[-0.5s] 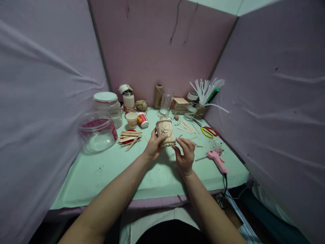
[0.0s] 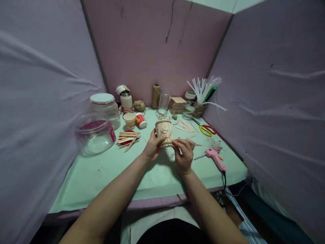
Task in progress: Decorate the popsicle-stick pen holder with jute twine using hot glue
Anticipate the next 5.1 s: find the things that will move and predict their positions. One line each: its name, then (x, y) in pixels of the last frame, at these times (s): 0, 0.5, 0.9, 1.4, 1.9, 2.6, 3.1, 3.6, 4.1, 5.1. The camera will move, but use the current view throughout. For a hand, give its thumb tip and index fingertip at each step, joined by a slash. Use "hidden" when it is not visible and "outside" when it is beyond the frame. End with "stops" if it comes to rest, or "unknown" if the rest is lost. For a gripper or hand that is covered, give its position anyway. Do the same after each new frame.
left hand: (167, 135)/(162, 126) (169, 138)/(157, 123) (165, 134)/(158, 123) (167, 133)/(161, 127) (171, 137)/(168, 132) (174, 142)/(165, 133) (174, 140)/(167, 134) (173, 141)/(169, 135) (174, 144)/(172, 136) (172, 143)/(173, 139)
right hand: (174, 145)/(171, 141) (169, 144)/(176, 133) (177, 140)/(180, 132) (174, 140)/(173, 138) (170, 143)/(175, 137) (177, 139)/(177, 139) (180, 138)/(178, 141) (178, 138)/(180, 144) (179, 140)/(181, 143) (180, 143)/(177, 142)

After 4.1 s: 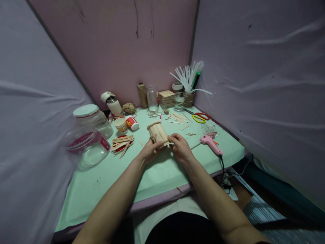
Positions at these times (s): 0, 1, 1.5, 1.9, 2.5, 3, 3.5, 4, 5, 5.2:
piece of jute twine: (168, 139) (166, 138) (168, 137) (167, 140) (170, 142) (171, 143) (172, 144) (171, 147) (161, 135) (161, 134)
left hand: (164, 141)/(163, 133) (162, 140)/(163, 136) (160, 138)/(165, 135) (161, 143)/(164, 134) (165, 145)/(161, 133) (166, 145)/(160, 132) (166, 146)/(161, 133) (162, 148)/(167, 140) (154, 136)/(163, 135) (154, 136)/(163, 134)
right hand: (168, 136)/(172, 138) (169, 138)/(166, 138) (171, 137)/(168, 138) (170, 140)/(167, 139) (172, 140)/(171, 143) (173, 141)/(173, 143) (172, 143)/(175, 142) (170, 146)/(174, 145) (206, 145)/(213, 143) (207, 143)/(212, 142)

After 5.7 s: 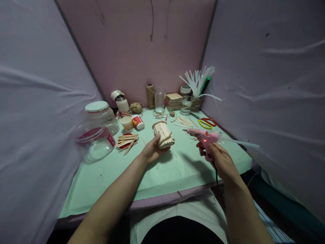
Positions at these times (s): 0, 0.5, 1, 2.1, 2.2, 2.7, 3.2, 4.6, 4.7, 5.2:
pink hot glue gun: (206, 140) (198, 143) (201, 144) (203, 147) stops
piece of jute twine: (168, 138) (169, 137) (172, 141) (167, 150) stops
left hand: (161, 134)/(166, 133) (161, 133)/(165, 131) (164, 139)/(161, 129) (160, 149)/(154, 136) (161, 150)/(159, 146) (169, 153)/(171, 155) (167, 153)/(167, 154) (163, 153)/(166, 156) stops
right hand: (207, 142)/(199, 145) (200, 146)/(192, 149) (201, 147)/(204, 143) (170, 150)/(170, 152) (170, 151)/(170, 152) (170, 152)/(170, 154) (170, 152)/(169, 155) (168, 152)/(168, 156) (168, 152)/(168, 156) (169, 152)/(168, 151)

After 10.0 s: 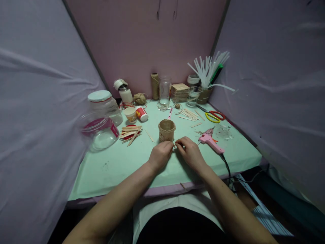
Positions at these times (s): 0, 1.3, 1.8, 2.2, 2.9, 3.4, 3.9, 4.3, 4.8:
left hand: (173, 147)/(174, 148) (172, 145)/(174, 146) (172, 146)/(174, 144) (172, 146)/(174, 144) (171, 148)/(170, 148) (170, 141)/(164, 126) (169, 135)/(165, 131) (169, 135)/(166, 130) (167, 142)/(167, 132)

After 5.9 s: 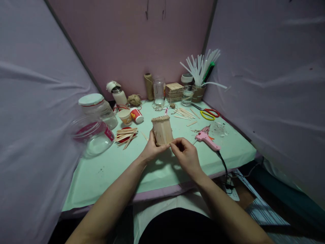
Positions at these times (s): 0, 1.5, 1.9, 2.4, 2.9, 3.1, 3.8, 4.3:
left hand: (170, 145)/(160, 128) (165, 140)/(165, 129) (165, 140)/(163, 129) (166, 140)/(163, 130) (168, 141)/(163, 130) (168, 141)/(162, 130) (165, 145)/(157, 131) (167, 149)/(169, 146)

